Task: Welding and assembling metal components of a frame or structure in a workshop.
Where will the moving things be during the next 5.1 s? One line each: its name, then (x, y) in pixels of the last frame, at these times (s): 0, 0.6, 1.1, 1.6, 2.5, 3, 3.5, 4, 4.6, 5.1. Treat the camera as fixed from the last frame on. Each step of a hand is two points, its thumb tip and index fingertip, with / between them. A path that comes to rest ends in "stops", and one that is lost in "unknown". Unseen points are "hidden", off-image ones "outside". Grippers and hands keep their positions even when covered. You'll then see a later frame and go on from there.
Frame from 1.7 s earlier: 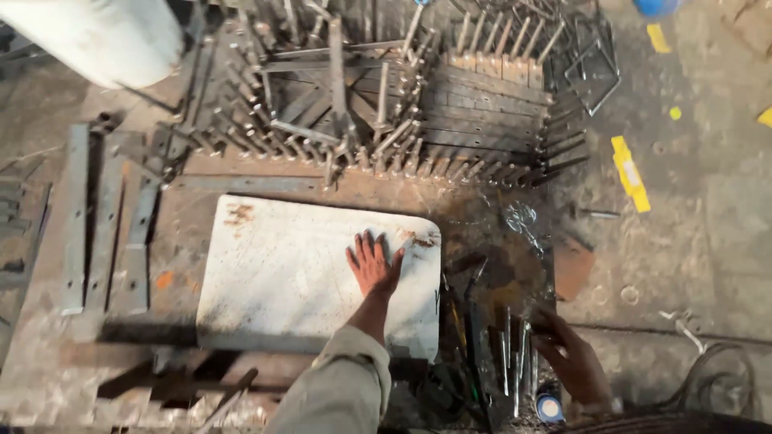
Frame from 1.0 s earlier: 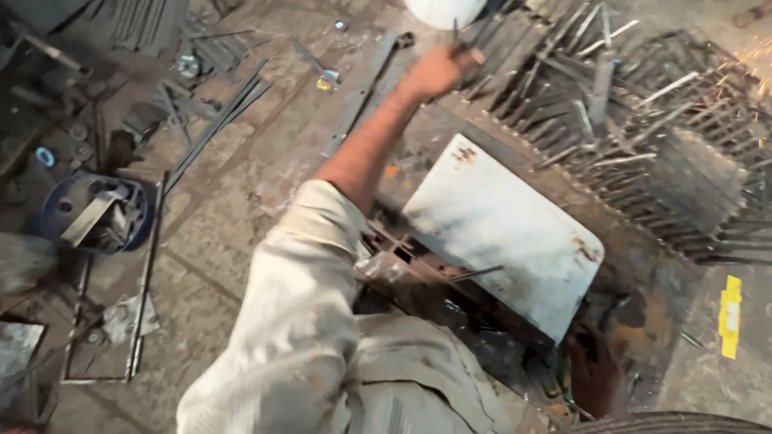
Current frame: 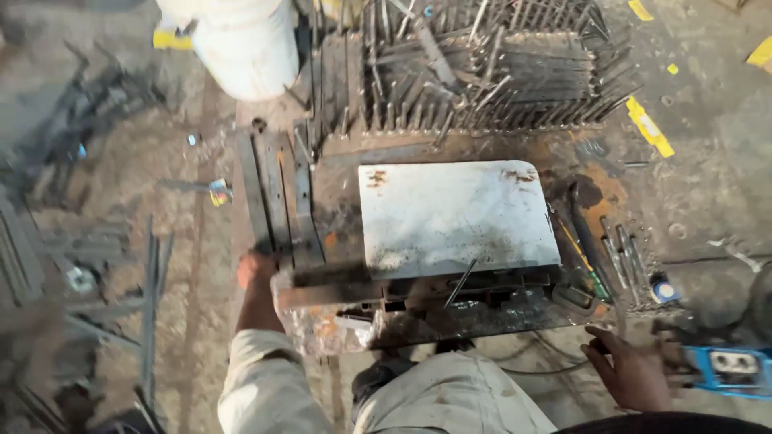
flat steel bar with holes: (253, 193) (270, 231) (454, 254) (579, 295) (493, 238) (453, 238) (436, 262) (433, 272) (431, 281) (440, 290)
left hand: (280, 255)/(257, 256) (251, 275)/(258, 273) (403, 360)/(401, 344) (526, 357)/(503, 335) (359, 256)/(365, 254) (364, 245)/(360, 251) (354, 280)/(351, 277) (359, 284)/(358, 282) (346, 290)/(337, 301) (344, 292)/(338, 300)
right hand: (589, 350)/(594, 329) (553, 322)/(553, 304) (570, 282)/(556, 266) (632, 220)/(624, 231) (616, 212)/(588, 230) (546, 235)/(542, 227) (511, 270)/(512, 267) (514, 273)/(511, 274) (515, 278)/(508, 274) (517, 292)/(506, 280)

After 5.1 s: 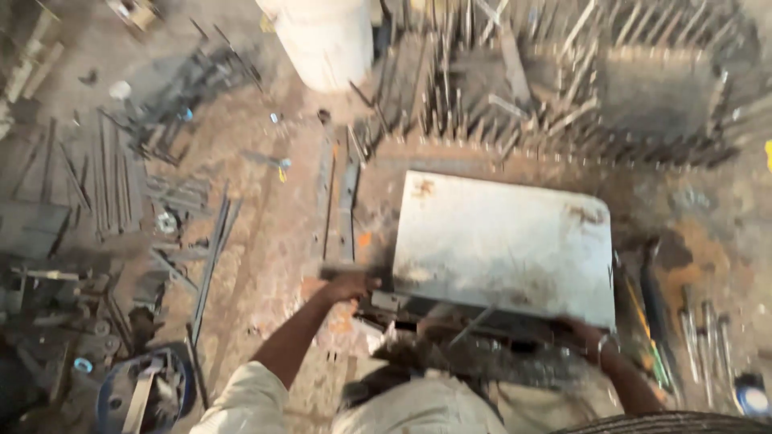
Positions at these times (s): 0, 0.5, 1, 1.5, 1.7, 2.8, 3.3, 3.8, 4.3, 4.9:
flat steel bar with holes: (470, 313) (472, 303) (477, 299) (492, 296) (493, 295) (506, 312) (507, 311) (502, 311) (500, 310) (492, 306)
left hand: (375, 289)/(368, 295) (408, 286)/(398, 283) (429, 289)/(429, 286) (440, 288)/(428, 283) (446, 290)/(444, 278) (455, 301)/(459, 295) (455, 299)/(463, 296) (462, 295)/(463, 298) (474, 299)/(475, 299) (465, 301)/(467, 300)
right hand: (559, 337)/(550, 321) (545, 326)/(538, 308) (542, 337)/(536, 321) (558, 309)/(550, 301) (561, 306)/(548, 302) (467, 357)/(475, 337) (466, 349)/(488, 337) (461, 350)/(495, 340) (454, 335)/(481, 330) (465, 319)/(480, 316)

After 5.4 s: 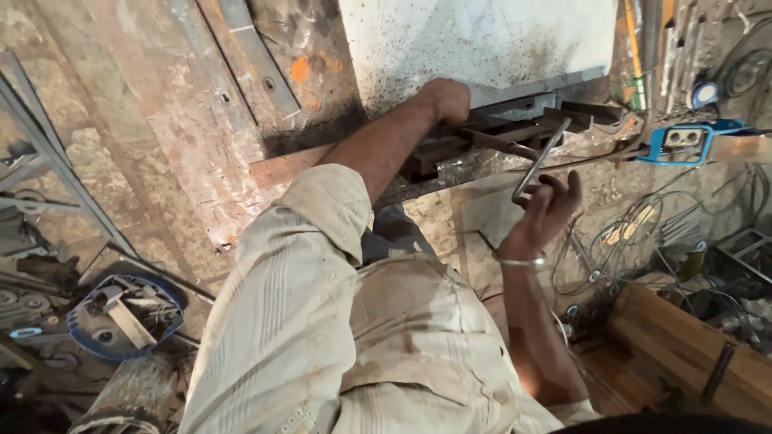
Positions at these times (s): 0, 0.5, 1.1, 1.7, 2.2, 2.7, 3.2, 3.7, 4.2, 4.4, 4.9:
flat steel bar with holes: (489, 112) (487, 110) (486, 108) (484, 107) (466, 105) (538, 126) stops
T-handle clamp screw: (542, 158) (533, 167) (525, 162) (534, 161) (542, 171) (544, 155) (546, 142) (502, 149) (493, 150) (501, 144) (500, 136)
short shiny steel rod: hidden hidden hidden hidden hidden hidden hidden (691, 43) (691, 43) (695, 34) outside
left hand: (455, 115)/(454, 113) (452, 115)/(451, 114) (460, 116)/(460, 110) (455, 126)/(447, 114) (454, 120)/(447, 111) (596, 138)/(538, 139) (586, 169)/(554, 153) (600, 163)/(575, 157) (608, 116)/(583, 132) (619, 119)/(597, 129) (654, 138)/(629, 145)
right hand: (538, 186)/(569, 172) (523, 183)/(585, 122) (534, 179)/(533, 135) (513, 171)/(540, 146) (517, 168)/(551, 155) (543, 213)/(549, 200) (570, 192)/(573, 178) (593, 162)/(594, 147) (645, 80)/(649, 79) (646, 70)/(650, 73) outside

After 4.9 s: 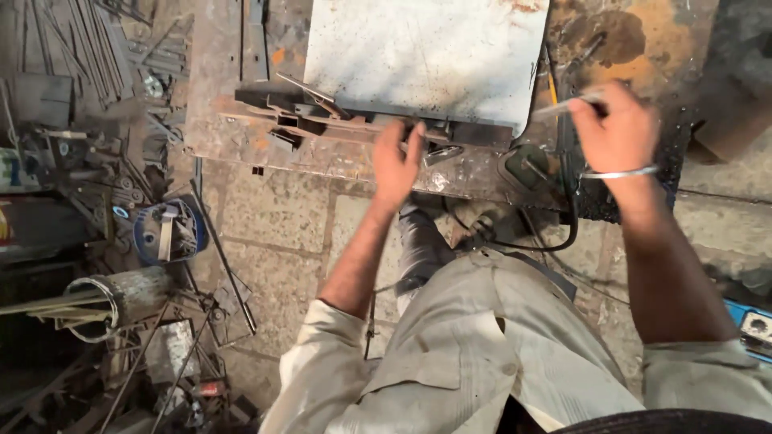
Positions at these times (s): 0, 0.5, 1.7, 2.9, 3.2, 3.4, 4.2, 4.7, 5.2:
short shiny steel rod: (562, 107) (427, 131) (442, 126) (440, 125) (438, 124) (435, 124) (431, 123) hidden hidden
short steel channel piece: (444, 154) (444, 154) hidden (449, 171) (467, 175) (477, 187) (453, 119) (445, 124) (433, 125)
left hand: (421, 128)/(410, 135) (433, 146)/(419, 123) (450, 136)/(438, 121) (450, 131)/(437, 121) (449, 131)/(437, 121) (448, 129)/(437, 119) (448, 130)/(438, 117) (448, 133)/(428, 105) (449, 129)/(434, 114)
right hand: (576, 107)/(589, 105) (434, 123)/(442, 111) (459, 144)/(464, 116) (455, 186)/(462, 173) (472, 190)/(479, 184) (491, 193)/(492, 191) (464, 107)/(463, 105) (473, 128)/(478, 117) (558, 157)/(576, 153)

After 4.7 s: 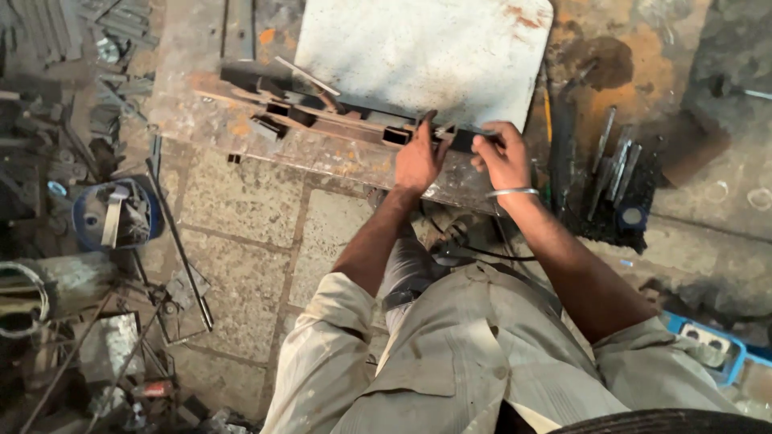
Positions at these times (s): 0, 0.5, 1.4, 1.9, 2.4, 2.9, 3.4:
short steel channel piece: (445, 133) (434, 133) (436, 123) (439, 120) (425, 119) stops
MIG welding torch with hose: (563, 139) (559, 149) (554, 229) (490, 236) (474, 212) (461, 210) (454, 206)
right hand: (477, 141)/(482, 131) (547, 175)/(563, 173) (539, 235)/(559, 225) (478, 248)/(499, 236) (460, 214)/(459, 217) (445, 207)/(453, 211) (437, 207)/(451, 215)

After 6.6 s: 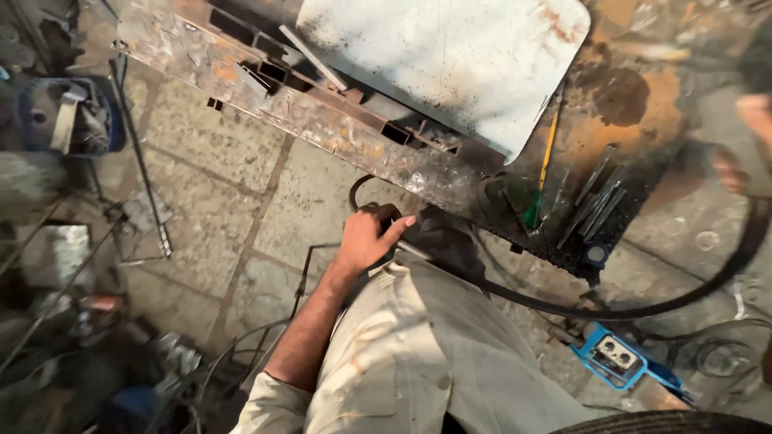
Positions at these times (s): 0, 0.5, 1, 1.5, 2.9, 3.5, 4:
MIG welding torch with hose: hidden (544, 107) (528, 103) (517, 96) (527, 101) (524, 106) (533, 113)
left hand: (410, 224)/(389, 229) (458, 182)/(425, 147) (458, 173)/(433, 146) (448, 178)/(437, 142) (453, 173)/(432, 147) stops

